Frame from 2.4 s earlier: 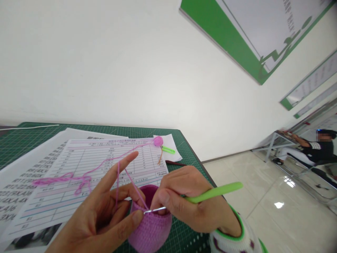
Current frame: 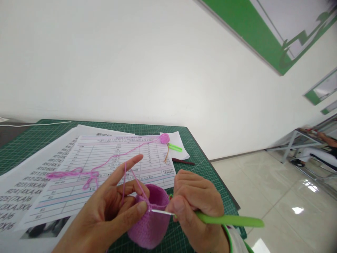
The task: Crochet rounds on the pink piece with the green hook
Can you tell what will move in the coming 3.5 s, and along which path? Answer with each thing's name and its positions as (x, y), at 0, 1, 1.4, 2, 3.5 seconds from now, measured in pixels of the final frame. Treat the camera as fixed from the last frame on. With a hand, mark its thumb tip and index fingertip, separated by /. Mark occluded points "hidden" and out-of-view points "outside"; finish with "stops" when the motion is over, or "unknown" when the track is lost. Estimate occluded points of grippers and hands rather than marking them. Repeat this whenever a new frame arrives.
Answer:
pink crocheted piece: (149, 221) (144, 207) (141, 214) (156, 229) (152, 202)
green crochet hook: (206, 219) (164, 225) (178, 220) (203, 206) (193, 216)
pink yarn strand: (125, 174) (121, 175) (125, 180) (138, 181) (122, 177)
left hand: (153, 198)/(139, 157) (158, 198)/(133, 155) (146, 197)/(140, 160) (148, 215)/(154, 168) (140, 183)/(139, 165)
right hand: (177, 198)/(176, 223) (153, 191)/(153, 213) (154, 206)/(154, 209) (173, 187)/(195, 208) (174, 190)/(160, 189)

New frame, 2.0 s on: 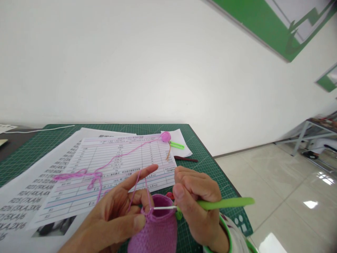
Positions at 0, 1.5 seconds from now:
pink crocheted piece: (155, 228) (149, 202)
green crochet hook: (203, 205) (192, 215)
pink yarn strand: (137, 181) (120, 177)
left hand: (146, 215)/(154, 167) (137, 183)/(137, 165)
right hand: (170, 186)/(194, 206) (171, 189)/(158, 188)

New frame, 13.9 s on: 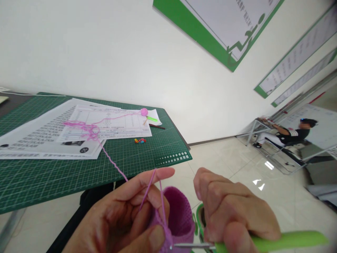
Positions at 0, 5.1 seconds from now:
green crochet hook: (250, 245) (189, 237)

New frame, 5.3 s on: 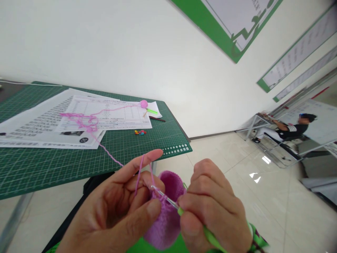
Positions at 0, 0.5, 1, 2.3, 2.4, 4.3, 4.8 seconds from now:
pink crocheted piece: (166, 214) (175, 222) (176, 223) (174, 225) (170, 226) hidden (168, 224)
green crochet hook: (196, 223) (240, 244) (216, 239) (209, 241) (206, 239) (187, 231) (198, 231)
pink yarn strand: (140, 169) (146, 174) (147, 173) (148, 170) (143, 169) hidden (139, 174)
left hand: (158, 199)/(148, 154) (167, 216)/(160, 161) (171, 219)/(159, 158) (174, 229)/(159, 155) (173, 227)/(156, 150) unknown

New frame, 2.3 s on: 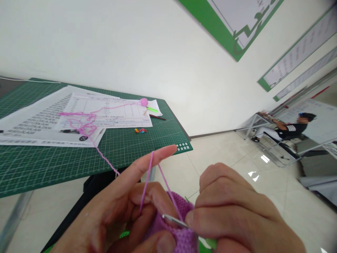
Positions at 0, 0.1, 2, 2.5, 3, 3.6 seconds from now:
pink crocheted piece: (178, 226) (174, 227) hidden (171, 224) (174, 227) (165, 199)
green crochet hook: (216, 244) (213, 241) (192, 232) (203, 233) (217, 234) (195, 227)
pink yarn strand: (150, 169) (146, 168) hidden (141, 174) (145, 174) (119, 173)

